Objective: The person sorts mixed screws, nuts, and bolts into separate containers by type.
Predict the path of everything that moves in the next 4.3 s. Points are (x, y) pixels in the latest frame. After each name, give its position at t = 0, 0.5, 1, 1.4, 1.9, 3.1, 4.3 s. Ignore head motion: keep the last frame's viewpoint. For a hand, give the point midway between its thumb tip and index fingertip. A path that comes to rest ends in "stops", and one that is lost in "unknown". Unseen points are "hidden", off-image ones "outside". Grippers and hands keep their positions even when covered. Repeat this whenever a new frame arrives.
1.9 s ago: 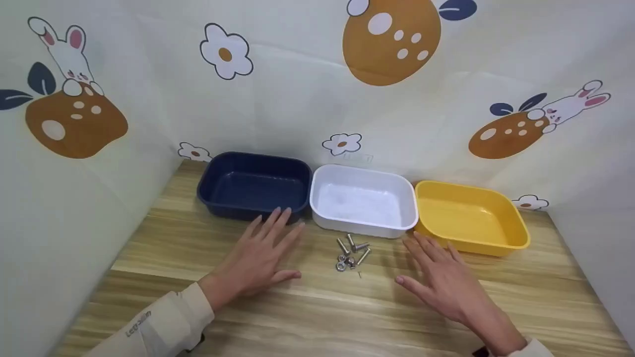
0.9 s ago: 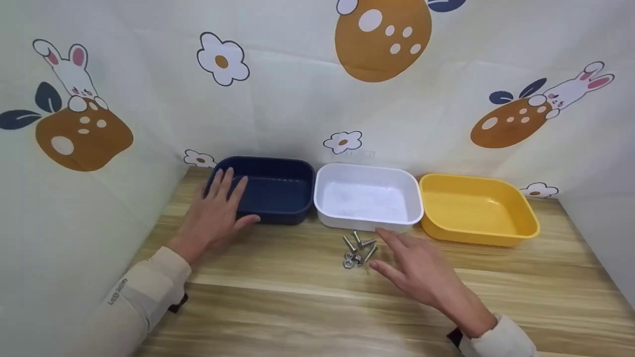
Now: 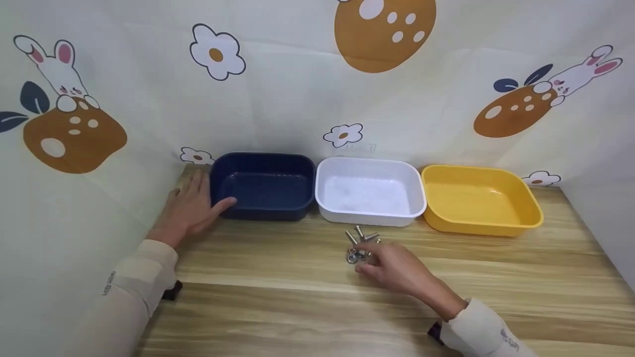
silver hex nut: (351, 259) (351, 259) (352, 259) (353, 260) (353, 260) (323, 210) (290, 191)
right hand: (350, 261) (345, 263) (348, 264) (349, 266) (349, 267) (317, 216) (283, 197)

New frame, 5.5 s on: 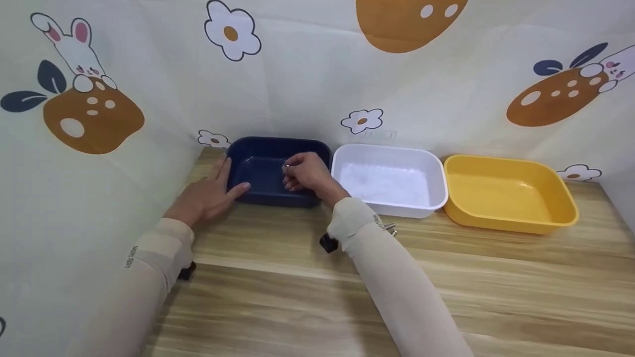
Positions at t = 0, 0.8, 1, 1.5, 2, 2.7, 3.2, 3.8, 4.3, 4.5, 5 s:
silver hex nut: (287, 167) hidden hidden hidden hidden (290, 181) stops
right hand: (280, 171) (280, 172) (279, 172) (277, 172) (279, 165) (290, 163) (297, 179) (327, 200) (351, 212) (356, 217) (370, 230)

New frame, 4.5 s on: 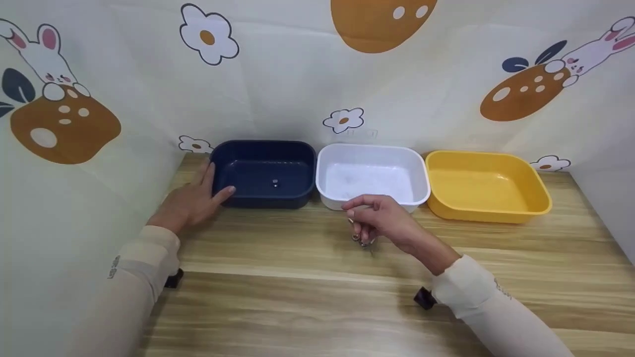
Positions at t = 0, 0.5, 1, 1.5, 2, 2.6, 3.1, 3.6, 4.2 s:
silver hex nut: (363, 243) (363, 243) (363, 243) (363, 243) (362, 242) (361, 242) (360, 243) (360, 238) (354, 231)
right hand: (341, 215) (355, 227) (357, 238) (357, 242) (355, 245) (356, 247) (356, 248) (355, 245) (350, 236)

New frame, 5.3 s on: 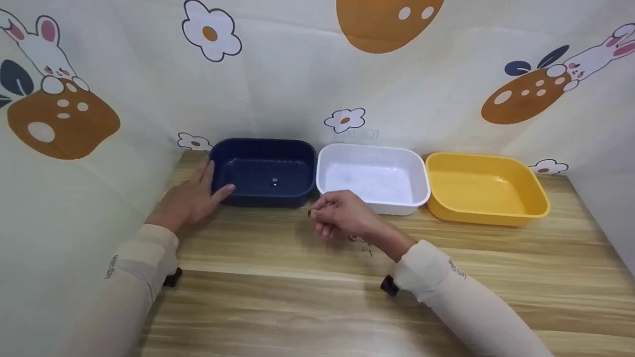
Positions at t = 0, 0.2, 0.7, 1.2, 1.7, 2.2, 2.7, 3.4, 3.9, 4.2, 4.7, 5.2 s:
silver hex nut: (311, 212) (302, 207) (293, 187) (286, 176) (281, 172) (278, 172) (277, 173) (277, 174) hidden hidden hidden hidden
right hand: (306, 220) (297, 214) (287, 191) (281, 180) (275, 174) (272, 176) (273, 175) (273, 176) (272, 176) (272, 176) (276, 177) (286, 184)

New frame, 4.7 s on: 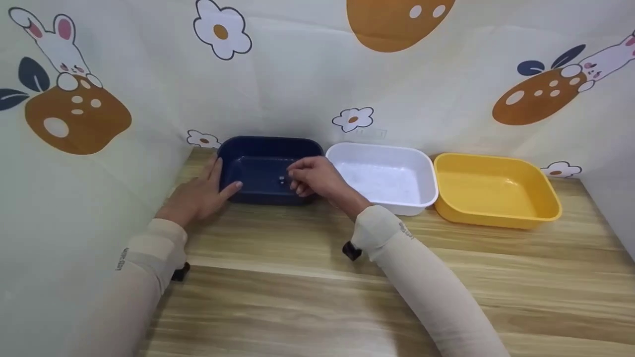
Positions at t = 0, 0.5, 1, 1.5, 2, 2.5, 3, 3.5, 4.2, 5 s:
right hand: (284, 176) (293, 182) (315, 193) (332, 200) (352, 208) (354, 227) (351, 241) (353, 241) (353, 243) (352, 235)

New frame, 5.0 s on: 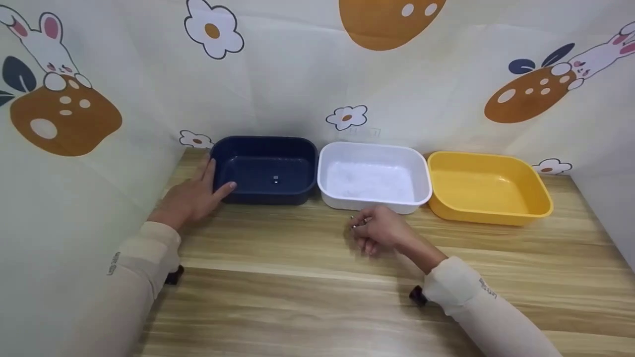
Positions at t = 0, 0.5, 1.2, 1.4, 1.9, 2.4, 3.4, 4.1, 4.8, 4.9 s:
silver hex nut: (353, 226) (349, 209) (322, 186) (312, 184) (295, 179) (292, 177) hidden hidden hidden hidden
right hand: (347, 234) (344, 213) (316, 191) (306, 189) (291, 183) (287, 180) (287, 183) (288, 187) (291, 191) (294, 192)

